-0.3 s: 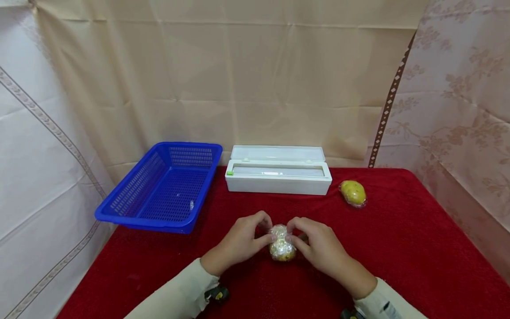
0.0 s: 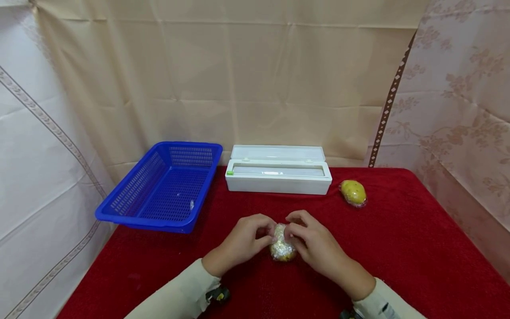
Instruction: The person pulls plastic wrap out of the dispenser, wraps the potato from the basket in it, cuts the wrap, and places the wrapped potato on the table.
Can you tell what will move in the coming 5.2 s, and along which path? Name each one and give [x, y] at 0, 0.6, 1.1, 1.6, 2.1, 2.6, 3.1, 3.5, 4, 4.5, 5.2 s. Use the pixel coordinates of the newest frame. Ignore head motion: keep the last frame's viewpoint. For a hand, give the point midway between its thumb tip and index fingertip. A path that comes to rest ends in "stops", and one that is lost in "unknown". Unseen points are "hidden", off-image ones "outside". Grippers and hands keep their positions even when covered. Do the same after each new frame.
yellow potato in plastic wrap: [282, 244] [283, 241] [281, 237] [283, 231] [283, 234] [282, 240] [282, 241] [282, 239] [287, 238] [311, 226] [361, 206]
left hand: [275, 237] [280, 241] [278, 236] [277, 226] [281, 226] [278, 236] [278, 243] [279, 245] [278, 235] [299, 226] [348, 209]
right hand: [288, 239] [286, 242] [285, 241] [285, 231] [289, 220] [285, 237] [284, 239] [282, 239] [287, 235] [311, 223] [362, 203]

